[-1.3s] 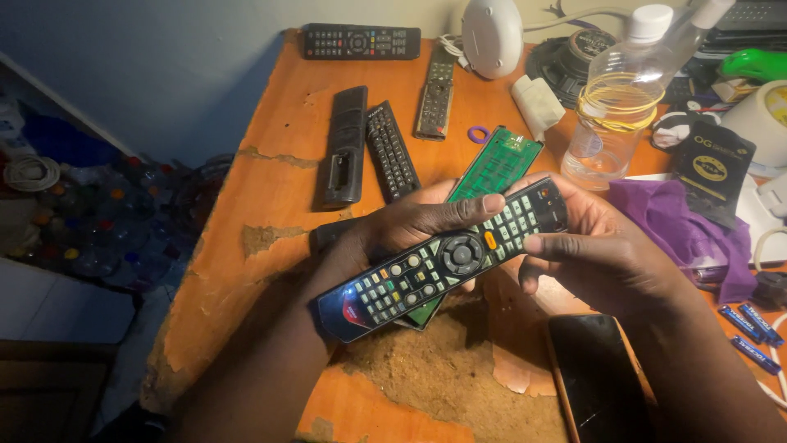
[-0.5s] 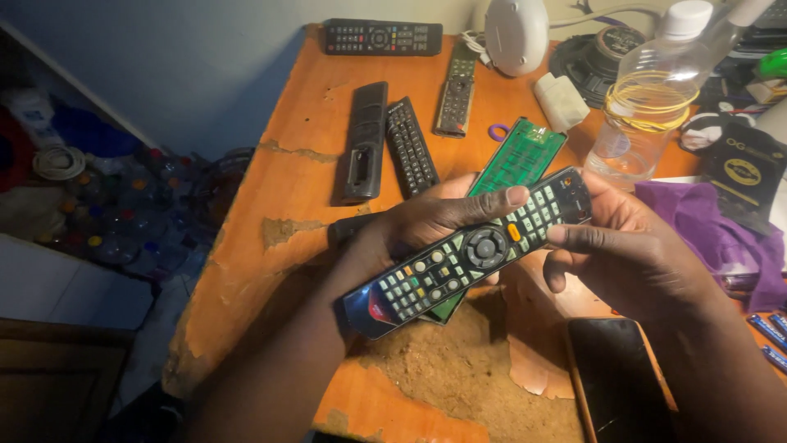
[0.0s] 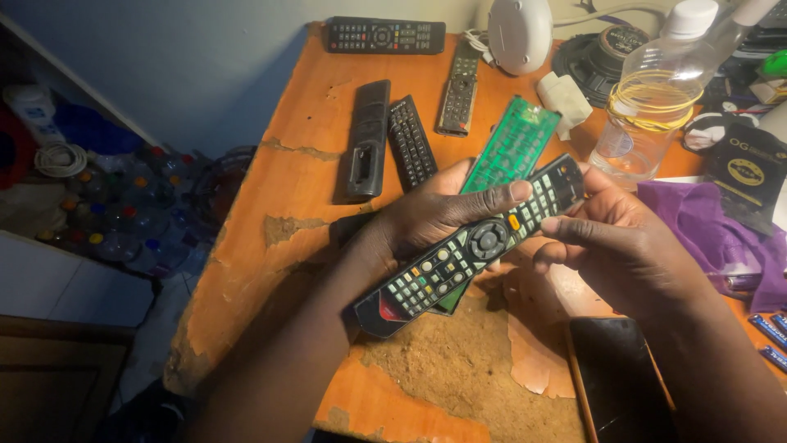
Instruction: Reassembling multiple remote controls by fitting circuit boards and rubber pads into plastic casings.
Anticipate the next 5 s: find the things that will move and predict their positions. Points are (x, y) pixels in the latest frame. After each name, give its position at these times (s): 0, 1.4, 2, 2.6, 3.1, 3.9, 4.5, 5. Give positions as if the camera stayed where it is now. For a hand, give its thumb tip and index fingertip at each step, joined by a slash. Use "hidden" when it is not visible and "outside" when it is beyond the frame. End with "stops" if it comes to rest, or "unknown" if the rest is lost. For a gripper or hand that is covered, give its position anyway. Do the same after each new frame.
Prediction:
black remote front casing with keypad: (473, 245) (530, 142) (505, 154) (508, 159) (511, 153) (545, 132) (592, 124) (609, 115)
remote back casing with green circuit board: (492, 197) (458, 233) (476, 253) (476, 253) (476, 253) (476, 253) (482, 246) (485, 217)
left hand: (523, 186)/(522, 184) (493, 217)/(468, 179) (510, 195)/(514, 179) (527, 184)/(523, 173) (522, 174)/(517, 175) (516, 165)/(539, 170) (512, 264)/(492, 215) (512, 223)/(483, 201)
right hand: (546, 227)/(533, 174) (510, 243)/(537, 189) (504, 250)/(534, 198) (539, 216)/(535, 211) (549, 211)/(536, 208) (525, 251)/(520, 170) (591, 217)/(553, 179) (612, 200)/(560, 170)

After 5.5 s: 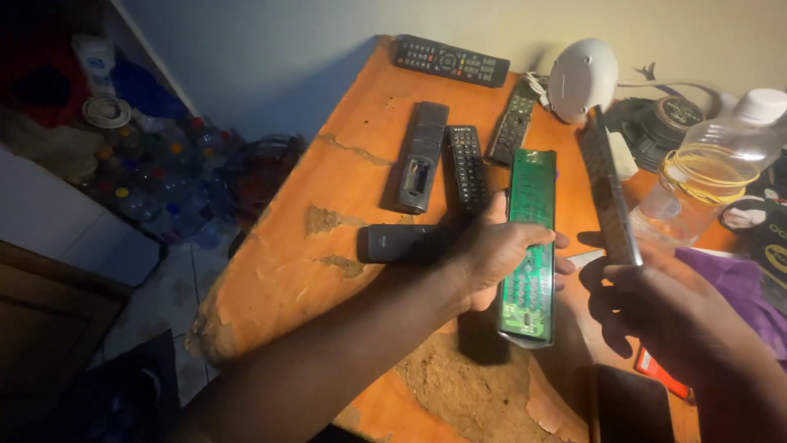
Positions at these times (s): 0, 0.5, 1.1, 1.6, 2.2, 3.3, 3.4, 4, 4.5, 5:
black remote front casing with keypad: (609, 194) (551, 239) (551, 236) (550, 232) (507, 200) (597, 267) (601, 277) (592, 295) (577, 292) (578, 292)
left hand: (553, 234)/(537, 211) (535, 193)/(548, 207) (546, 205)/(550, 221) (547, 215)/(546, 224) (491, 166)/(522, 172) (634, 288)/(608, 287) (640, 298)/(613, 292) (626, 318)/(622, 300) (624, 310)/(603, 297) (623, 314)/(604, 303)
right hand: (608, 277)/(594, 266) (558, 306)/(565, 267) (536, 293)/(582, 297) (524, 302)/(572, 301) (569, 278)/(537, 305) (719, 232)/(639, 273) (717, 231)/(648, 285) (691, 228)/(636, 265) (693, 220)/(649, 266) (686, 221)/(664, 276)

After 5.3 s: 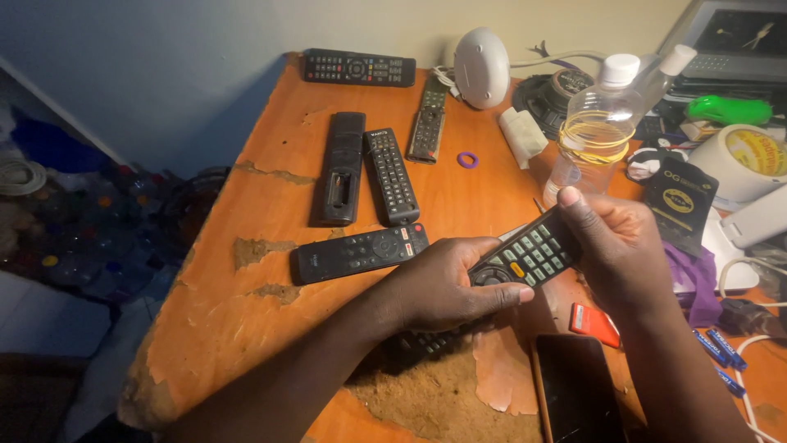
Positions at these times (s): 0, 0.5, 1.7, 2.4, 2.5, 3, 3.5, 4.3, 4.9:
black remote front casing with keypad: (494, 277) (479, 269) (491, 274) (452, 231) (436, 213) (427, 225) (423, 222) (445, 248) (464, 265)
left hand: (527, 294)/(530, 276) (513, 240)/(497, 268) (515, 259)/(486, 281) (464, 183)/(477, 200) (468, 181)/(480, 161) (456, 202)/(460, 175) (451, 197)/(455, 181) (455, 185)/(475, 229) (459, 186)/(500, 261)
right hand: (564, 194)/(553, 244) (550, 210)/(540, 211) (570, 203)/(570, 228) (636, 167)/(603, 184) (707, 251)/(659, 284) outside (616, 271)/(607, 273) (629, 306)/(601, 296) (588, 282)/(571, 256)

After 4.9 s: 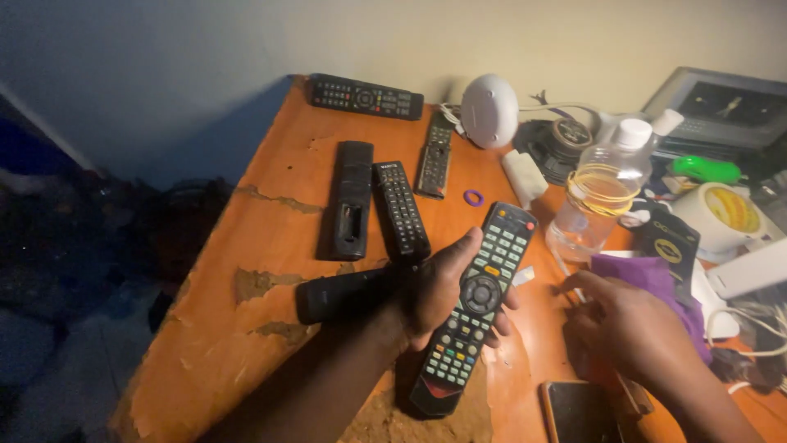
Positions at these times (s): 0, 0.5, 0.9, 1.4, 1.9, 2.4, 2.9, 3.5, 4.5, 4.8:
black remote front casing with keypad: (476, 308) (496, 312) (518, 317) (519, 331) (493, 373) (487, 370) (494, 374) (480, 362) (521, 332) (508, 324)
remote back casing with green circuit board: hidden (489, 312) (509, 314) (514, 323) hidden hidden hidden hidden hidden hidden
clear-handled screwdriver: (596, 322) (696, 319) (618, 324) (600, 337) (630, 350) (656, 324) (660, 330) (654, 325) (679, 301) (656, 307)
left hand: (473, 229)/(511, 305) (514, 288)/(521, 235) (533, 321)/(532, 253) (550, 327)/(550, 264) (550, 334)/(551, 354) (539, 321)/(534, 384) (546, 325)/(552, 361) (528, 310)/(529, 353) (522, 311)/(518, 344) (516, 293)/(513, 335)
right hand: (584, 323)/(566, 297) (664, 275)/(663, 276) (585, 284)/(570, 255) (565, 300)/(568, 276) (560, 318)/(544, 306) (578, 297)/(558, 337) (575, 301)/(580, 343) (562, 298)/(546, 334) (605, 262)/(590, 302) (601, 272)/(600, 310)

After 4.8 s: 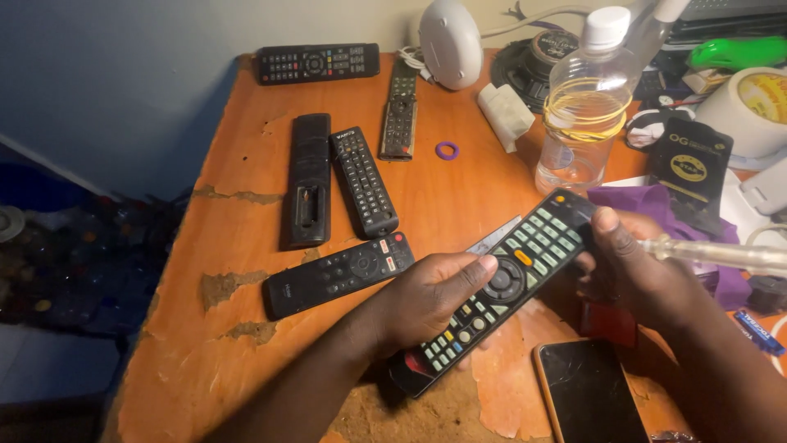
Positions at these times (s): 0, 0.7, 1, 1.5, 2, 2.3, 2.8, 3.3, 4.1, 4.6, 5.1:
black remote front casing with keypad: (496, 292) (492, 273) (485, 256) (449, 210) (407, 213) (393, 209) hidden hidden hidden hidden hidden
remote back casing with green circuit board: hidden hidden hidden hidden (416, 214) (403, 205) (411, 195) (423, 215) (428, 221) (425, 224) (411, 228)
clear-handled screwdriver: (670, 249) (666, 256) (623, 296) (618, 316) (700, 288) (639, 255) (542, 286) (535, 271) stops
blue AAA battery: (744, 335) (744, 335) (744, 335) (744, 335) (744, 335) (744, 335) (744, 335) (744, 335) (645, 368) (480, 324) (447, 296)
blue AAA battery: (760, 332) (760, 332) (760, 332) (760, 332) (760, 332) (760, 332) (760, 332) (760, 332) (672, 359) (534, 317) (489, 317)
left hand: (493, 258)/(498, 305) (482, 239)/(498, 279) (481, 236)/(494, 241) (467, 215)/(461, 176) (440, 206)/(427, 190) (388, 173)/(419, 179) (393, 180)/(424, 177) (379, 177)/(461, 169) (381, 176)/(463, 178) (376, 187)/(455, 178) (361, 193)/(437, 175)
right hand: (603, 215)/(609, 258) (578, 220)/(547, 261) (523, 277)/(546, 316) (495, 309)/(518, 318) (595, 234)/(580, 264) (607, 271)/(659, 286) (571, 281)/(572, 266) (747, 333)/(760, 335) (655, 390)/(633, 380) (505, 341)/(508, 339) (475, 319)/(478, 330)

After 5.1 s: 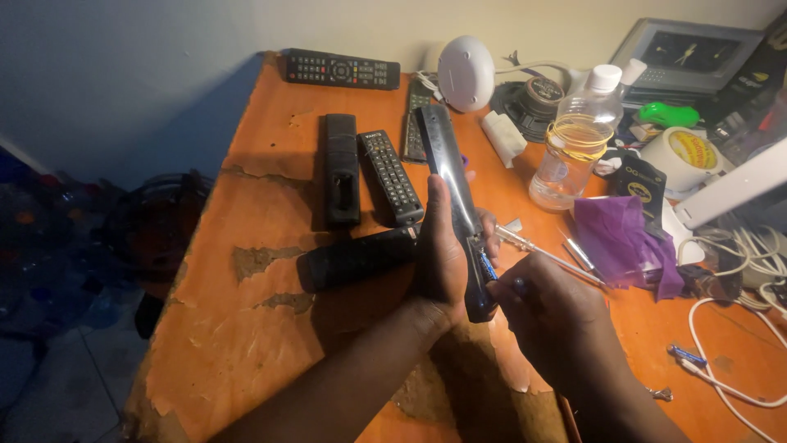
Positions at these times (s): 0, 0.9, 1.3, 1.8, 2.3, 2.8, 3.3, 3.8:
remote back casing with green circuit board: (457, 212) (470, 210) (475, 208) (476, 212) (469, 215) (462, 206) (475, 200) (489, 205)
blue AAA battery: (519, 285) (528, 283) (541, 298) (506, 280) (492, 275) (478, 271) hidden hidden
smartphone in orange case: (588, 401) (588, 401) (588, 401) (588, 401) (586, 398) (586, 396) (585, 394) (602, 378)
left hand: (429, 176)/(475, 173) (437, 174)/(503, 178) (444, 174)/(512, 173) (448, 177)/(511, 180) (437, 182)/(499, 183) (430, 173)/(493, 175) (474, 174)/(473, 193) (498, 183)/(497, 186)
right hand: (501, 291)/(506, 298) (523, 298)/(515, 293) (539, 312)/(518, 291) (522, 295)/(527, 297) (481, 272)/(498, 275) (504, 342)/(485, 307) outside/(607, 373) (586, 442)/(620, 353)

